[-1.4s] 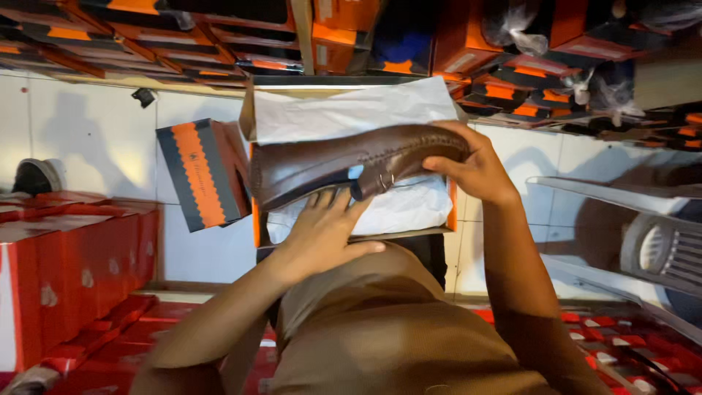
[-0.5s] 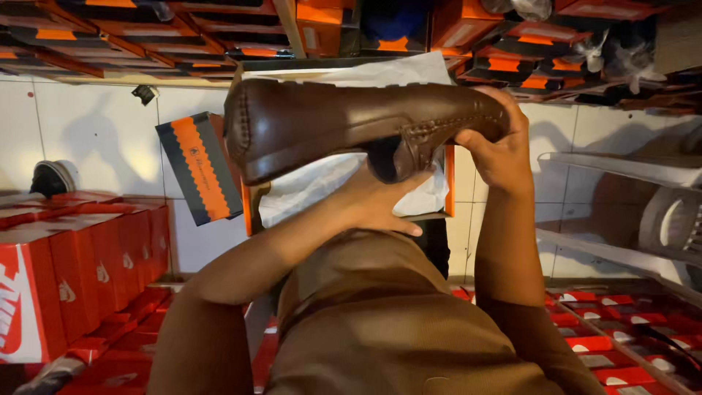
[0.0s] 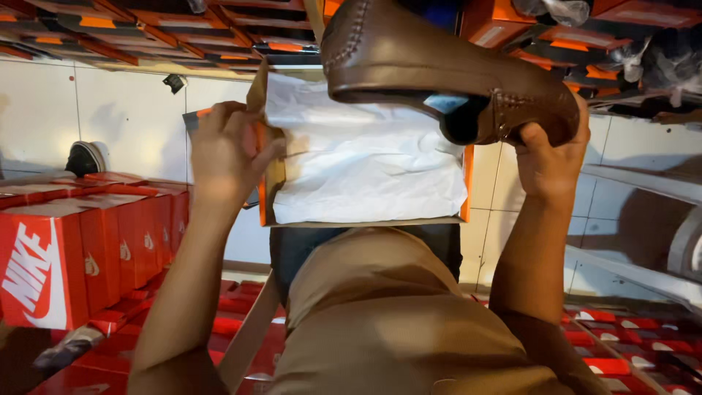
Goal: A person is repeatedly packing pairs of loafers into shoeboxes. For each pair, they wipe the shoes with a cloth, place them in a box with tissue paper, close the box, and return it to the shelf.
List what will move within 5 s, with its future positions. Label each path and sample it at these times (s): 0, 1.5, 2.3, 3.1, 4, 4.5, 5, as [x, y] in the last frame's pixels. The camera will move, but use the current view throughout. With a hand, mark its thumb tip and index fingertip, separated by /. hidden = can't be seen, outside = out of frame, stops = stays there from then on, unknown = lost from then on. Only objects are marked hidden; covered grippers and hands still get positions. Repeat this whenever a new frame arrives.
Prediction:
brown leather loafer: [450, 77] [397, 87] [372, 141] [369, 156] [371, 152] [368, 152] [366, 148]
white tissue paper: [346, 123] [350, 140] [375, 104] stops
left hand: [282, 147]/[257, 120] [295, 181]/[289, 168] [385, 210]/[361, 191] [391, 225]/[364, 211] [383, 226]/[379, 197] [364, 209]/[362, 183] [365, 233]/[358, 177]
right hand: [532, 136]/[559, 95] [479, 135]/[499, 110] [440, 158]/[451, 114] [433, 174]/[439, 135] [435, 167]/[440, 143] [412, 187]/[401, 160] [388, 180]/[375, 172]

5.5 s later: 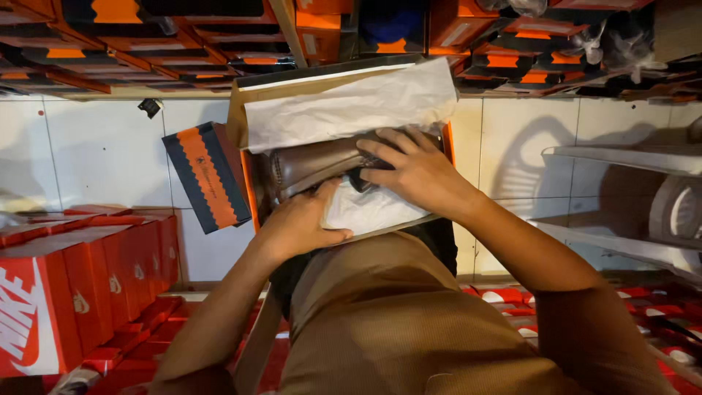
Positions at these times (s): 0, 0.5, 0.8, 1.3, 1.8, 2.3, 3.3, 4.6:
white tissue paper: [351, 108] [351, 108] [351, 108] [351, 108] [351, 108] [351, 108] [345, 115] [349, 171]
left hand: [351, 238]/[342, 187] [374, 227]/[350, 187] [370, 229]/[356, 197] [370, 225]/[356, 198] [371, 231]/[345, 187] [283, 143]/[260, 119] [293, 146]/[288, 95] [322, 220]/[312, 212]
right hand: [381, 187]/[366, 181] [393, 175]/[364, 172] [394, 171]/[367, 173] [386, 178]/[370, 177] [377, 189]/[377, 183] [373, 177]/[374, 165] [420, 110]/[439, 106] [435, 180]/[432, 174]

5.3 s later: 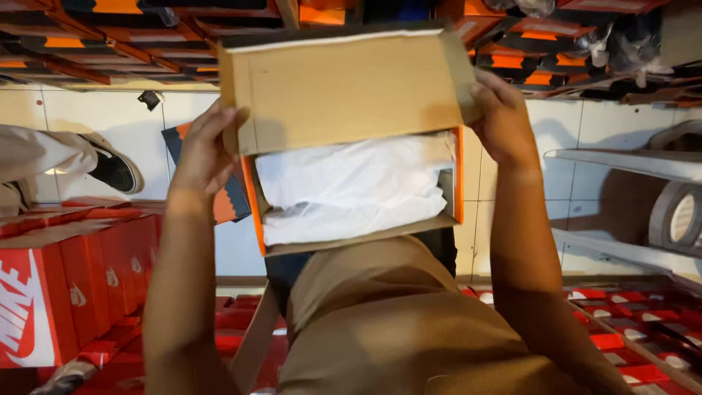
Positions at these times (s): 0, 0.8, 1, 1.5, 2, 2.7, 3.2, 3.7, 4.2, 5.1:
orange and black shoebox: [355, 181] [357, 174] [354, 176] [217, 152] [138, 202] [163, 178] [88, 282] [181, 177] [167, 178] [201, 175]
left hand: [236, 118]/[242, 108] [302, 193]/[282, 155] [293, 190]/[253, 160] [148, 221]/[156, 206] [114, 260]/[140, 254] [131, 221]/[152, 227] unknown
right hand: [476, 95]/[465, 76] [420, 181]/[457, 134] [423, 174]/[464, 126] [392, 117]/[382, 81] [377, 150]/[378, 120] [367, 165]/[366, 146] [201, 296]/[149, 208] [193, 191]/[220, 136] [272, 155]/[265, 138] [440, 115]/[429, 120]

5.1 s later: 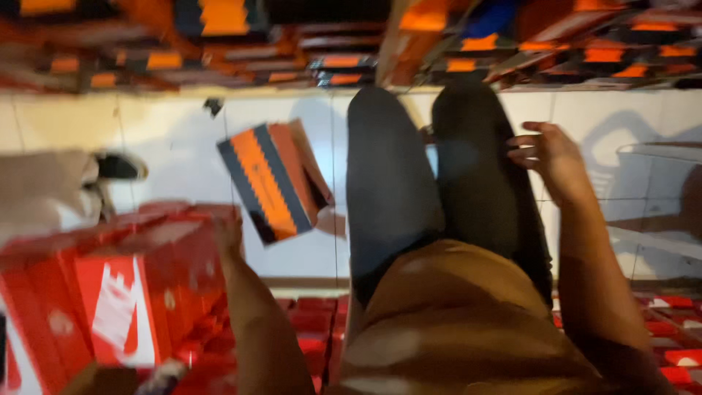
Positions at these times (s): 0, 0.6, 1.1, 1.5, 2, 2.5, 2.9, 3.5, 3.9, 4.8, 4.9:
orange and black shoebox: [478, 44] [478, 44] [470, 42] [473, 50] [487, 26] [477, 31] [475, 43] [490, 23] [551, 0] [442, 191] [445, 187]
blue cloth: [489, 21] [489, 21] [489, 21] [489, 21] [514, 33] [493, 37] [493, 40] [510, 27] outside [484, 140] [484, 136]
left hand: [246, 217]/[248, 199] [377, 142]/[352, 117] [413, 148]/[398, 111] [411, 148]/[396, 111] [407, 153]/[392, 117] [408, 150]/[394, 114] [412, 143]/[396, 111] [409, 150]/[393, 114] [407, 150]/[392, 118] [380, 173]/[380, 155] [379, 172]/[380, 157]
right hand: [543, 124]/[522, 128] [474, 56]/[484, 48] [494, 22]/[481, 55] [499, 30]/[481, 55] [507, 49]/[492, 63] [490, 79]/[510, 49] [505, 59]/[497, 64] [521, 35]/[504, 68] [614, 11]/[559, 35] [519, 157]/[520, 93] [527, 156]/[533, 75]

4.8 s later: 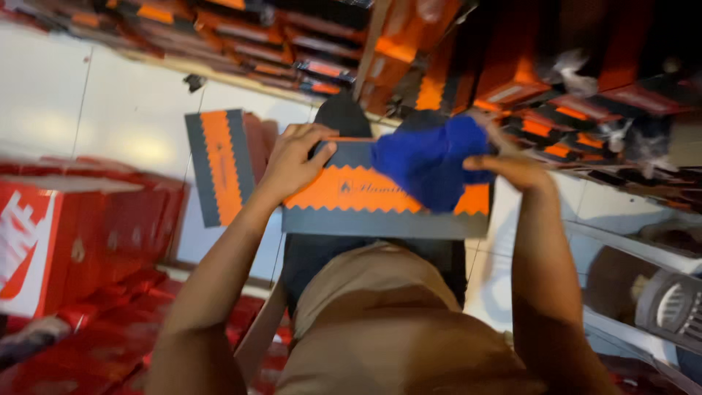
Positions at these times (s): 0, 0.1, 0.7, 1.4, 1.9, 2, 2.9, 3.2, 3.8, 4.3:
orange and black shoebox: [386, 189] [389, 183] [390, 176] [404, 178] [394, 186] [405, 188] [416, 140] [402, 149] [411, 151] [421, 160]
blue cloth: [432, 159] [433, 153] [310, 165] [331, 166] [475, 157] [493, 141] [504, 102] [505, 126] [420, 120] [554, 96]
left hand: [334, 150]/[339, 136] [333, 150]/[339, 138] [265, 103]/[301, 91] [304, 118]/[337, 127] [346, 173]/[317, 133] [365, 182]/[329, 117] [372, 207]/[336, 135] [347, 244]/[367, 229] [340, 153]/[327, 121] [354, 175]/[305, 108]
right hand: [453, 172]/[467, 125] [459, 171]/[477, 109] [280, 195]/[278, 160] [313, 191]/[306, 166] [470, 167]/[479, 145] [495, 145]/[508, 122] [505, 66]/[516, 68] [504, 125]/[504, 120] [385, 134]/[395, 116] [579, 91]/[576, 70]

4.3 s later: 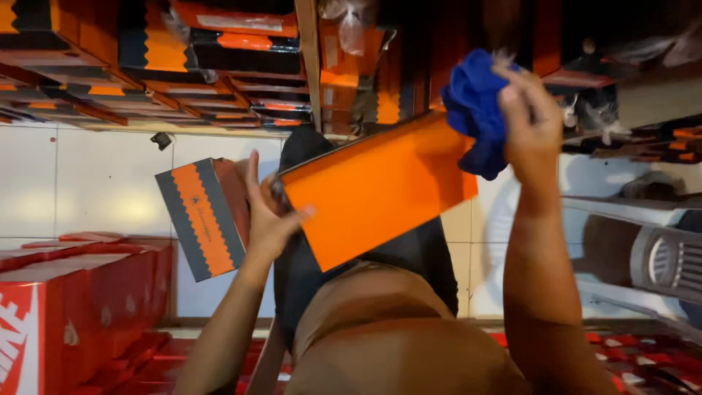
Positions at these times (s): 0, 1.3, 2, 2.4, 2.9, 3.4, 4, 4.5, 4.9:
orange and black shoebox: [378, 189] [407, 199] [434, 252] [417, 225] [322, 201] [382, 201] [383, 225] [374, 232] [373, 229]
blue cloth: [478, 112] [483, 216] [483, 177] [455, 155] [417, 189] [507, 184] [505, 209] [503, 196] [446, 215]
left hand: [319, 218]/[260, 164] [349, 255]/[306, 176] [450, 275]/[434, 225] [422, 263]/[400, 179] [252, 279]/[225, 178] [282, 239]/[293, 170] [277, 243]/[294, 200] [251, 117]/[255, 131] [268, 133]/[284, 138]
right hand: [500, 103]/[493, 84] [489, 175]/[480, 163] [438, 239]/[438, 187] [471, 196]/[469, 151] [412, 192]/[423, 168] [531, 183]/[510, 166] [527, 197]/[522, 182] [545, 179]/[507, 185] [466, 201]/[462, 200]

